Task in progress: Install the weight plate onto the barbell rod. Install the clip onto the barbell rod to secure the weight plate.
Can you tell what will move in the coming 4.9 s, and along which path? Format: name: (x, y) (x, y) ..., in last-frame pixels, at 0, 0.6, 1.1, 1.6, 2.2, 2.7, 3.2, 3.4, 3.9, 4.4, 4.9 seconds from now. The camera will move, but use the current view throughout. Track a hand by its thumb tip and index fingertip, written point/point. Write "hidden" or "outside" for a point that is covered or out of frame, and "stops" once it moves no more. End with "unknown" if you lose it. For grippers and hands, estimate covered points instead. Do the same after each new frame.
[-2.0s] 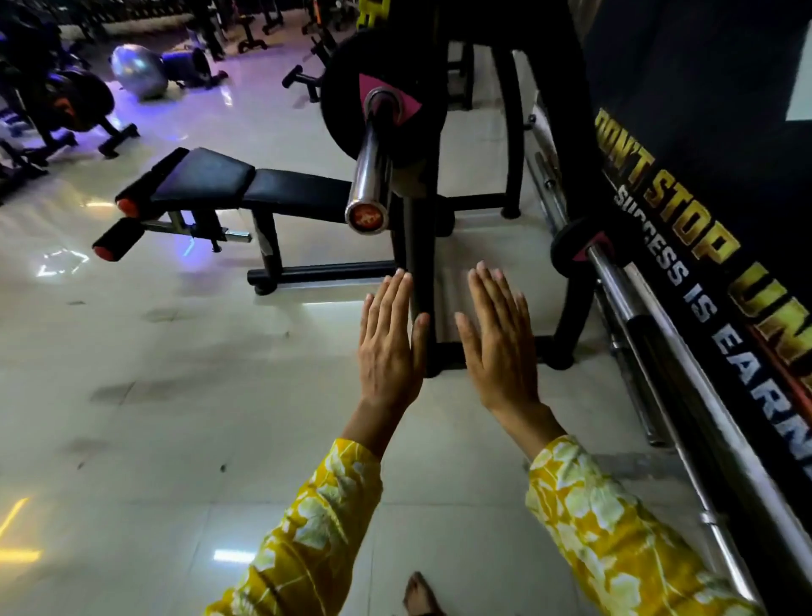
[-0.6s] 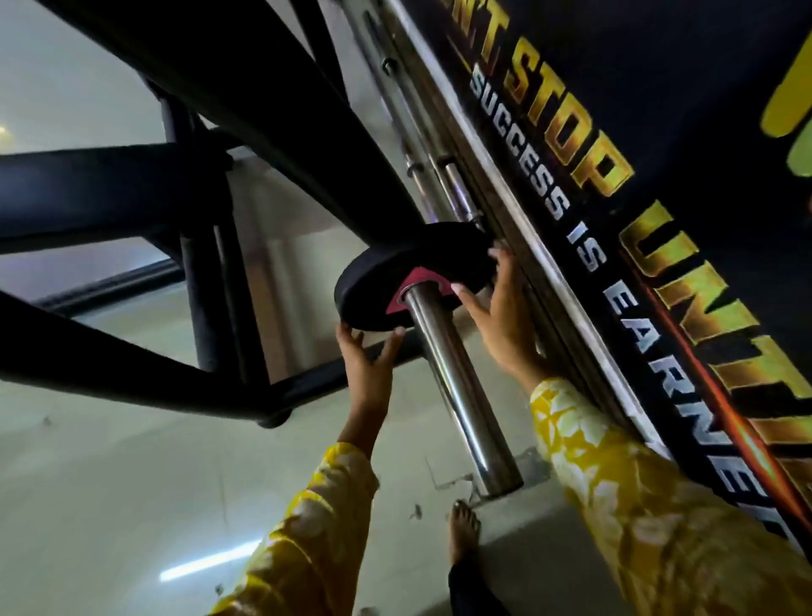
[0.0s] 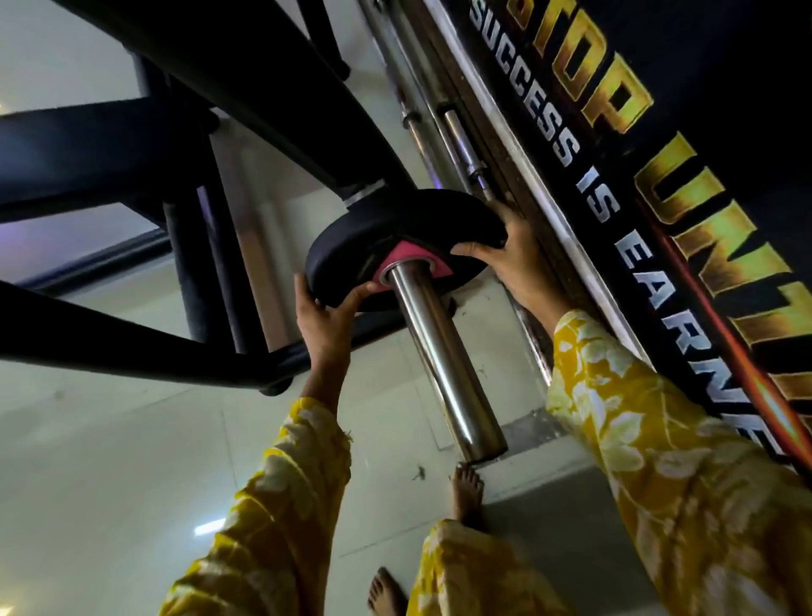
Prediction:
black weight plate with pink triangle: (406, 251) (502, 495) outside hidden hidden hidden hidden hidden hidden hidden hidden
left hand: (373, 280)/(330, 261) (441, 521)/(411, 478) outside unknown
right hand: (452, 248)/(473, 210) (561, 510)/(588, 456) outside unknown

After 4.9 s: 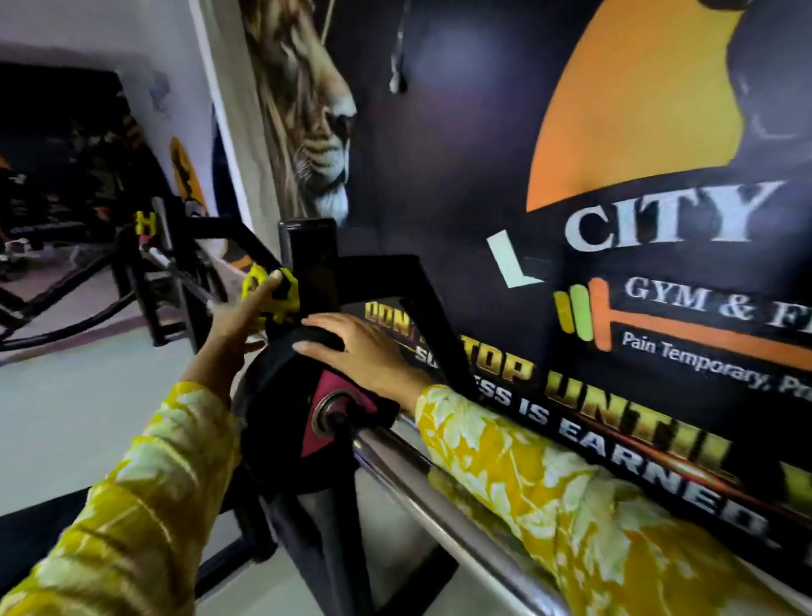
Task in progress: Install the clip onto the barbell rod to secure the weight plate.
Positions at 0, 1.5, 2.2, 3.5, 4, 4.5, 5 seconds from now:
yellow barbell clip: (270, 295) (478, 578) outside (365, 425) (359, 419) (352, 417) (350, 413)
left hand: (281, 275)/(263, 291) (484, 569)/(427, 533) outside (350, 438)/(330, 440) (340, 426)/(324, 426) (327, 416)/(331, 432) (331, 417)/(326, 420)
right hand: (300, 344)/(306, 319) (451, 479)/(419, 465) outside/(607, 595) (400, 400)/(377, 414) (321, 378)/(325, 391) (355, 386)/(362, 398) (362, 392)/(366, 397)

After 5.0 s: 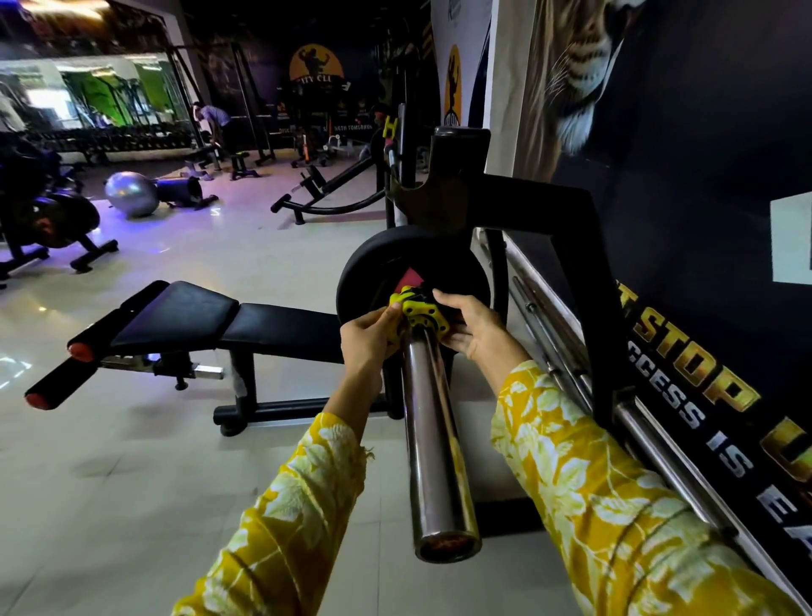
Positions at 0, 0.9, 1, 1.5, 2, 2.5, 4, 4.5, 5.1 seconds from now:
yellow barbell clip: (419, 312) (410, 331) (410, 331) (410, 331) hidden hidden hidden hidden hidden
left hand: (398, 306)/(399, 309) (397, 463)/(366, 401) (405, 551)/(370, 473) outside outside outside outside (33, 240)/(41, 237) (151, 206)/(160, 203)
right hand: (429, 296)/(444, 308) (480, 492)/(490, 428) (466, 605)/(481, 504) outside outside outside outside (39, 244)/(52, 241) (152, 209)/(163, 209)

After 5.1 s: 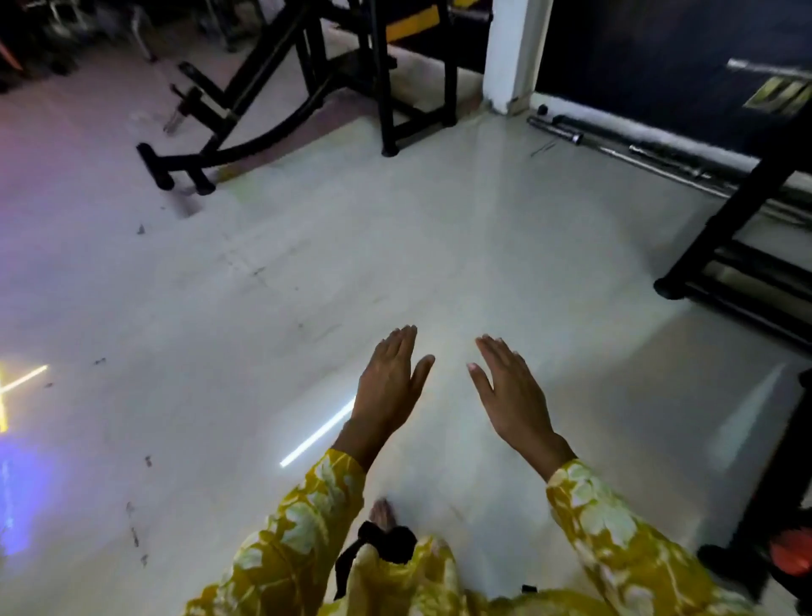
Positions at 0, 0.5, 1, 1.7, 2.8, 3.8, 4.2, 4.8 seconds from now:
left hand: (429, 355)/(412, 324) (495, 151)/(491, 135) (659, 18)/(663, 3) outside outside outside outside outside
right hand: (472, 363)/(478, 336) (522, 151)/(535, 143) (684, 22)/(704, 14) outside outside outside outside outside

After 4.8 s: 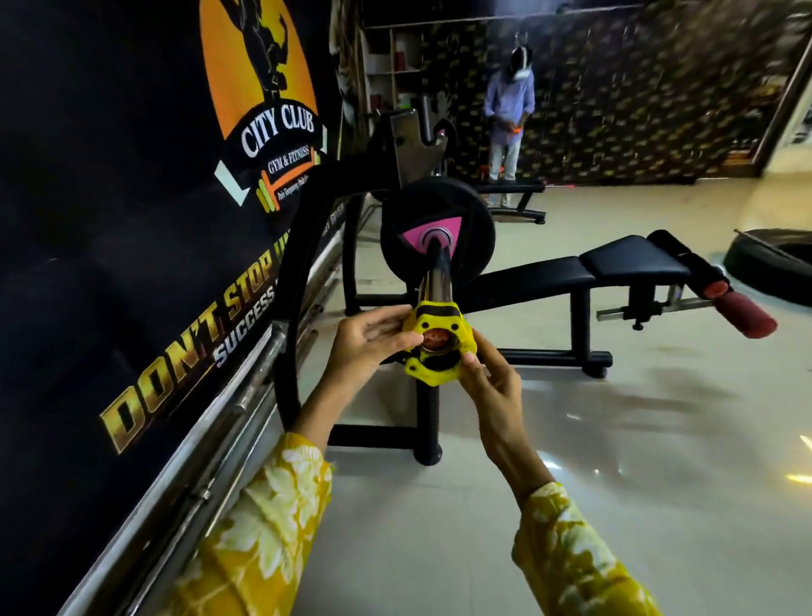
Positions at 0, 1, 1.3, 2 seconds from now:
yellow barbell clip: (438, 343) (443, 240) (442, 237) (436, 240)
left hand: (422, 342)/(411, 307) (438, 230)/(427, 220) (445, 212)/(424, 219) (416, 223)/(418, 258)
right hand: (462, 356)/(459, 328) (463, 238)/(449, 260) (451, 228)/(439, 244) (448, 231)/(438, 249)

